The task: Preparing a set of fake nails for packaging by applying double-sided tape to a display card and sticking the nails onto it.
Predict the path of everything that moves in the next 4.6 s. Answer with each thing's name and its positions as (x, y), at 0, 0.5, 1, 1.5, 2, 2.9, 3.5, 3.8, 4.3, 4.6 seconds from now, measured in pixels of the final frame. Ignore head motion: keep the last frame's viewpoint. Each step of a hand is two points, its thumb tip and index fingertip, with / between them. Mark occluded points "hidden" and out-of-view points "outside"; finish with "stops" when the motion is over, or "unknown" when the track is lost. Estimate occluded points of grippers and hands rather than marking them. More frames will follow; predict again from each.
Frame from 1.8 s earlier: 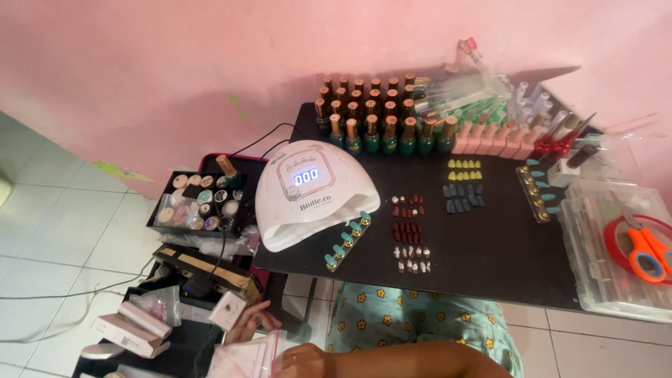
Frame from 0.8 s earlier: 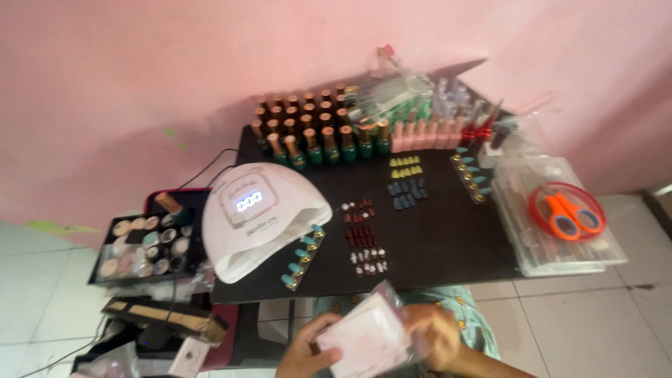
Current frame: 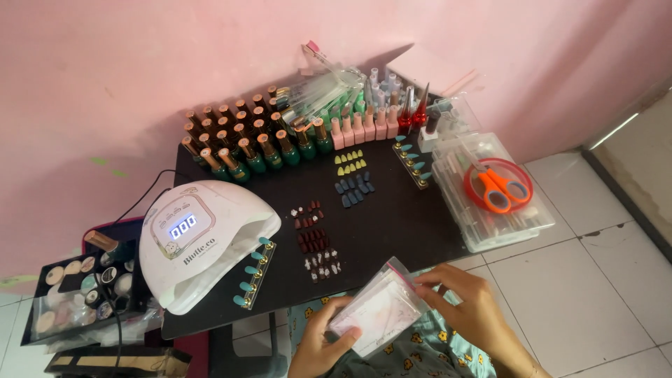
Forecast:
clear zip bag of pink cards: (378, 310) (393, 338) (399, 342) (390, 340) (393, 340) (381, 341) (376, 338) (372, 336) (389, 341) (404, 339)
pink display card: hidden hidden hidden hidden hidden (401, 292) (401, 239) (396, 244) (403, 252) (403, 252)
left hand: (359, 324)/(359, 303) (359, 348)/(420, 331) (388, 350)/(420, 313) (374, 326)/(422, 338) (391, 344)/(421, 320) (382, 348)/(409, 319) (371, 344)/(402, 314) (363, 342)/(399, 320) (380, 344)/(416, 322) (391, 343)/(434, 323)
right hand: (416, 293)/(414, 283) (417, 320)/(417, 320) (417, 317)/(416, 319) (408, 306)/(413, 313) (404, 318)/(416, 317) (419, 262)/(400, 260) (380, 236)/(369, 244) (391, 264)/(386, 255) (404, 346)/(388, 293) (482, 239)/(480, 217)

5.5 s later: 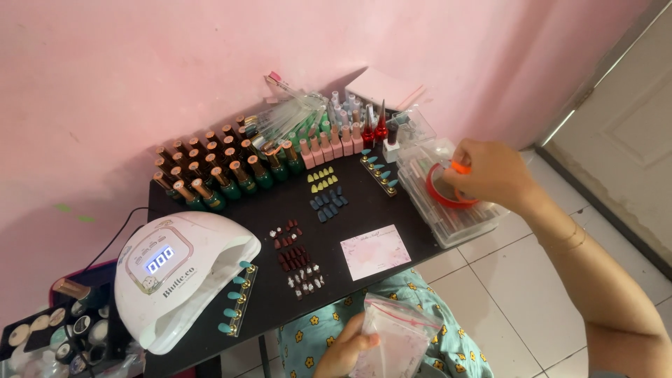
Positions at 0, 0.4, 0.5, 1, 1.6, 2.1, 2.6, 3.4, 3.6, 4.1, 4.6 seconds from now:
clear zip bag of pink cards: (396, 340) (399, 336) (405, 338) (419, 348) (422, 59) (386, 84) (386, 89) stops
orange-handled scissors: (459, 167) (462, 241) (440, 283) (440, 305) (483, 87) (426, 90) (427, 98) (481, 193) (478, 202) (489, 188) hidden
red double-sided tape roll: (454, 186) (454, 186) (454, 186) (454, 186) (454, 186) (454, 186) (454, 186) (454, 186) (455, 186) (461, 179) (393, 307)
left hand: (372, 334)/(376, 313) (380, 330)/(384, 307) (389, 333)/(399, 312) (397, 322)/(420, 318) (373, 326)/(404, 333) (369, 328)/(396, 333) (367, 330)/(395, 335) (371, 325)/(386, 321) (374, 329)/(390, 325) (370, 332)/(386, 330) (350, 321)/(355, 281)
right hand: (452, 173)/(464, 173) (427, 266)/(428, 257) (417, 316)/(414, 298) (420, 328)/(446, 305) (457, 63)/(464, 72) (412, 78)/(422, 89) (407, 89)/(435, 95) (454, 212)/(465, 189) (458, 211)/(456, 195) (466, 197)/(470, 184) (415, 334)/(413, 324)

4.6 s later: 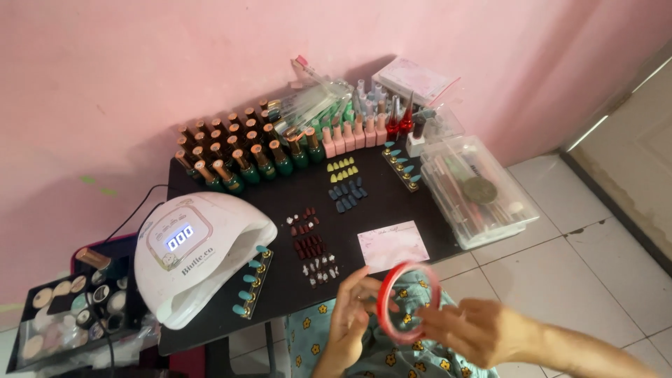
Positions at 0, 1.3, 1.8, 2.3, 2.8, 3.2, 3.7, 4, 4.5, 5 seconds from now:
orange-handled scissors: hidden (418, 334) (412, 332) (402, 334) (408, 320) (425, 330) (444, 333) (461, 317) (453, 292) (442, 295)
red double-sided tape roll: (408, 301) (401, 292) (399, 286) (396, 282) (388, 278) (384, 276) (380, 279) (386, 282) (392, 287) (399, 289)
left hand: (364, 312)/(371, 271) (359, 304)/(367, 311) (387, 327)/(390, 327) (396, 325)/(394, 311) (385, 306)/(385, 308) (384, 306)/(383, 307) (385, 318)/(386, 317) (390, 310)/(392, 319) (397, 318)/(401, 326) (408, 321)/(413, 327)
right hand: (429, 330)/(427, 320) (406, 327)/(410, 313) (406, 316)/(409, 311) (400, 316)/(400, 313) (419, 307)/(392, 306) (429, 348)/(411, 329) (438, 339)/(420, 313) (462, 318)/(452, 300) (465, 307)/(442, 284) (452, 306)/(434, 285)

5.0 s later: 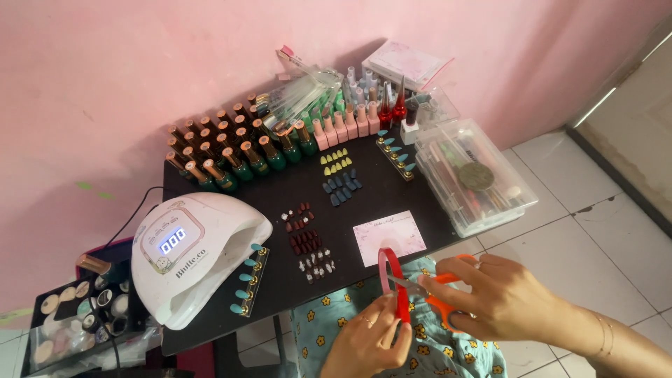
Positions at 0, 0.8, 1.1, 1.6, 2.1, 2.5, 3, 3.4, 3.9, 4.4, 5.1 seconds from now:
orange-handled scissors: (436, 290) (439, 282) (453, 279) (442, 308) (444, 311) (457, 298) (491, 320) (446, 334) (444, 326) (435, 330) (439, 329)
red double-sided tape roll: (393, 286) (392, 283) (386, 284) (393, 283) (397, 286) (404, 279) (395, 271) (398, 275) (399, 278) (403, 272) (396, 271)
red tape strip: hidden hidden (389, 303) (378, 312) (397, 314) (391, 306) (373, 288) (357, 263) (361, 243) (353, 246) (342, 262)
left hand: (403, 317)/(406, 324) (403, 323)/(399, 323) (389, 321)/(391, 326) (408, 316)/(389, 317) (411, 316)/(407, 318) (418, 305)/(412, 302) (419, 301)/(391, 301) (405, 300)/(354, 280) (395, 306)/(355, 259) (396, 300)/(356, 264) (405, 298)/(351, 283)
right hand: (447, 301)/(427, 281) (463, 276)/(429, 277) (450, 290)/(434, 258) (416, 302)/(433, 291) (419, 299)/(429, 288) (435, 287)/(453, 276) (453, 310)/(483, 317) (431, 328)/(461, 344) (438, 317)/(460, 339) (439, 322)/(450, 341) (427, 311)/(459, 338)

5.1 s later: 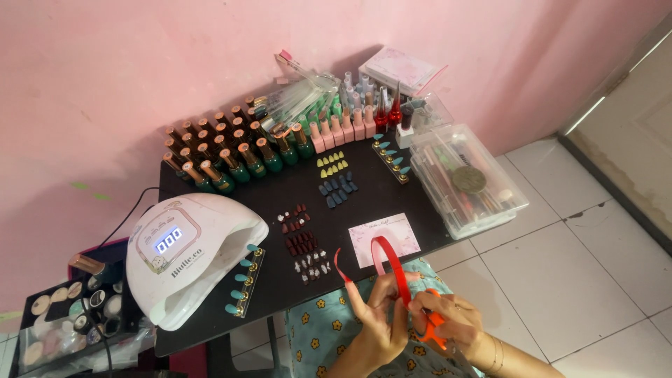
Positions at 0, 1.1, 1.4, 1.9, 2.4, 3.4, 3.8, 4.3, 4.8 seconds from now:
orange-handled scissors: (433, 330) (418, 321) (426, 344) (424, 290) (426, 297) (432, 289) (434, 291) (438, 307) (511, 151)
red double-sided tape roll: (391, 272) (383, 275) (365, 267) (359, 291) (367, 284) (380, 285) (384, 289) (400, 313) (476, 182)
red tape strip: (338, 262) (331, 266) (309, 263) (315, 257) (317, 257) (346, 257) (348, 259) (356, 255) (319, 264)
red tape strip: hidden hidden hidden hidden hidden hidden (389, 318) (363, 354) (340, 360)
left hand: (399, 298)/(346, 283) (390, 313)/(346, 287) (354, 295)/(354, 276) (369, 323)/(324, 272) (370, 319)/(326, 271) (385, 318)/(358, 272) (381, 326)/(352, 276) (364, 359)/(351, 270) (344, 364)/(321, 279)
right hand: (421, 312)/(452, 338) (418, 346)/(409, 344) (416, 340)/(415, 354) (445, 285)/(406, 270) (452, 293)/(408, 278) (447, 278)/(412, 272) (448, 283)/(421, 265) (415, 301)/(413, 282) (486, 168)/(499, 161)

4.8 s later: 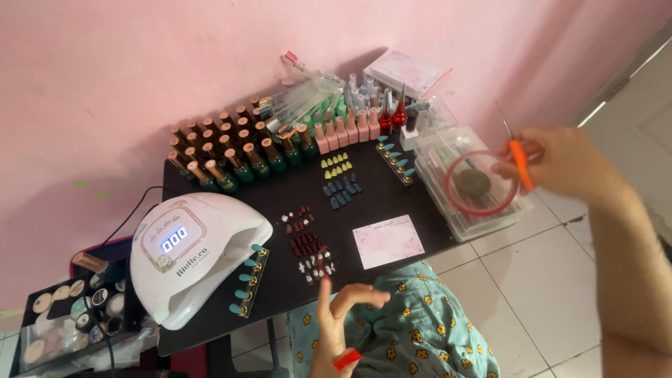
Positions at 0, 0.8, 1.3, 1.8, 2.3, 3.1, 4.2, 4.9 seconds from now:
orange-handled scissors: (517, 153) (485, 165) (463, 180) (471, 170) stops
red double-sided tape roll: (481, 184) (468, 177) stops
red tape strip: (326, 264) (387, 301) (376, 283) (377, 277) (369, 265) (368, 262) (380, 237) (374, 237)
red tape strip: (346, 359) (343, 358) (322, 348) (330, 347) (320, 337) (323, 335) (390, 325) (393, 314)
left hand: (351, 364)/(327, 278) (353, 356)/(381, 307) (331, 340)/(366, 286) (337, 343)/(369, 283) (329, 331)/(356, 276) (329, 328)/(356, 272) (385, 310)/(373, 262) (389, 306)/(372, 260)
right hand: (492, 170)/(504, 163) (477, 193)/(495, 158) (473, 210)/(484, 172) (481, 182)/(490, 175) (408, 265)/(403, 252) (380, 263)/(381, 259) (396, 237)/(400, 248) (391, 236)/(392, 244)

